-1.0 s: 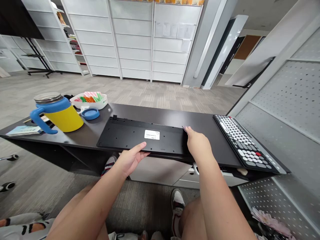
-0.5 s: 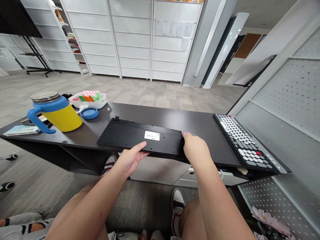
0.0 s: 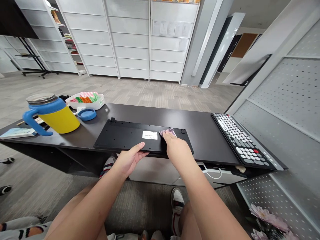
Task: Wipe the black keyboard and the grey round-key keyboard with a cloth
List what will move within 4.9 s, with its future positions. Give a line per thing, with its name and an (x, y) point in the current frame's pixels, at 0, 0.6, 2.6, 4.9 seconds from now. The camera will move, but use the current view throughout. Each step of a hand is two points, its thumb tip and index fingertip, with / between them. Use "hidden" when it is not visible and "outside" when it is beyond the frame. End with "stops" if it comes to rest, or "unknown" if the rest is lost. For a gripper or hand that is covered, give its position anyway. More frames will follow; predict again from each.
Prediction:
black keyboard: (145, 139) (148, 140) (155, 146) (146, 143)
purple patterned cloth: (167, 133) (182, 128) (167, 112) hidden
left hand: (145, 142)/(146, 137) (148, 145)/(147, 137) (156, 154)/(157, 150) (146, 150)/(145, 149)
right hand: (172, 143)/(164, 133) (186, 134)/(183, 129) (165, 121)/(166, 112) unknown

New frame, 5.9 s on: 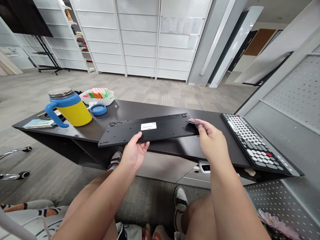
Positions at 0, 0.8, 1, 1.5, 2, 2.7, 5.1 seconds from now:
black keyboard: (150, 129) (150, 133) (150, 133) (151, 135) (150, 135) (145, 128) (168, 143)
purple patterned cloth: (194, 123) (153, 144) (158, 166) (182, 133) (148, 143) (155, 153) (146, 149)
left hand: (142, 133)/(142, 131) (145, 136)/(148, 135) (146, 137)/(147, 136) (136, 131)/(148, 131) (138, 133)/(152, 137) (132, 131)/(140, 127) (166, 152)/(167, 145)
right hand: (200, 127)/(194, 122) (159, 156)/(152, 147) (164, 155)/(155, 153) (187, 138)/(185, 134) (155, 152)/(146, 144) (161, 147)/(156, 147) (149, 170)/(139, 156)

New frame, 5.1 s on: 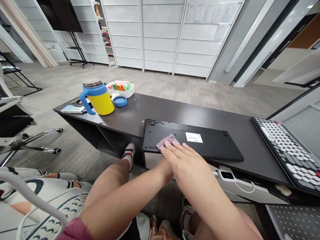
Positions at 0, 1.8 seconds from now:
purple patterned cloth: (166, 143) (173, 141)
right hand: (168, 164)/(159, 149) (182, 158)/(168, 146)

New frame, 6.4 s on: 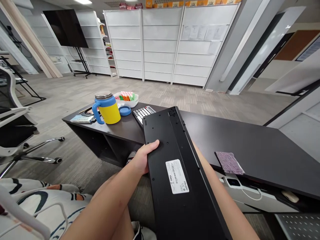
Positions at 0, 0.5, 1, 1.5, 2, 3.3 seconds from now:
black keyboard: (178, 170) (187, 153) (176, 129) (189, 133) (287, 137) (302, 126)
left hand: (160, 141)/(165, 145) (155, 132)/(163, 133) (148, 127)/(156, 124) (179, 140)/(181, 134) (185, 144)/(188, 146) (181, 141)/(187, 141)

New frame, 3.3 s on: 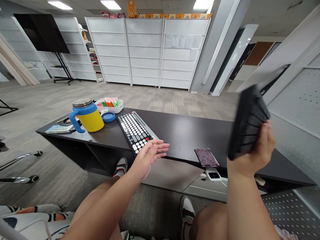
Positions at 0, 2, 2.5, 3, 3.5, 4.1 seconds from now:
black keyboard: (249, 122) (217, 131) (265, 145) (261, 145) (257, 144) (257, 144)
grey round-key keyboard: (137, 131) (137, 131) (137, 131) (137, 131) (138, 131) (146, 129)
left hand: (156, 144)/(163, 143) (139, 133)/(143, 133) (141, 134)/(143, 136) (138, 132)/(140, 134) (131, 133)/(128, 130) (149, 134)/(150, 137)
right hand: (239, 135)/(250, 125) (260, 149)/(259, 149) (319, 175)/(319, 178) unknown

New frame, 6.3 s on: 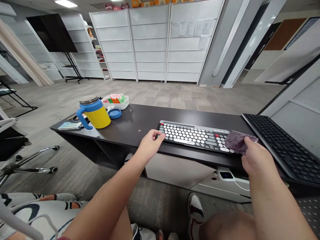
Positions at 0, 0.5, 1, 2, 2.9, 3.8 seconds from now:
grey round-key keyboard: (198, 137) (192, 136) (188, 138) stops
purple patterned cloth: (238, 141) (236, 141) (231, 140) (226, 138) hidden (222, 137)
left hand: (165, 133)/(163, 135) (154, 127)/(152, 132) (150, 130)/(148, 134) (155, 140)/(153, 133) (153, 138)/(152, 131) (154, 143)/(153, 132)
right hand: (242, 138)/(241, 135) (239, 136)/(235, 137) (235, 136)/(229, 139) (226, 140)/(221, 137) unknown

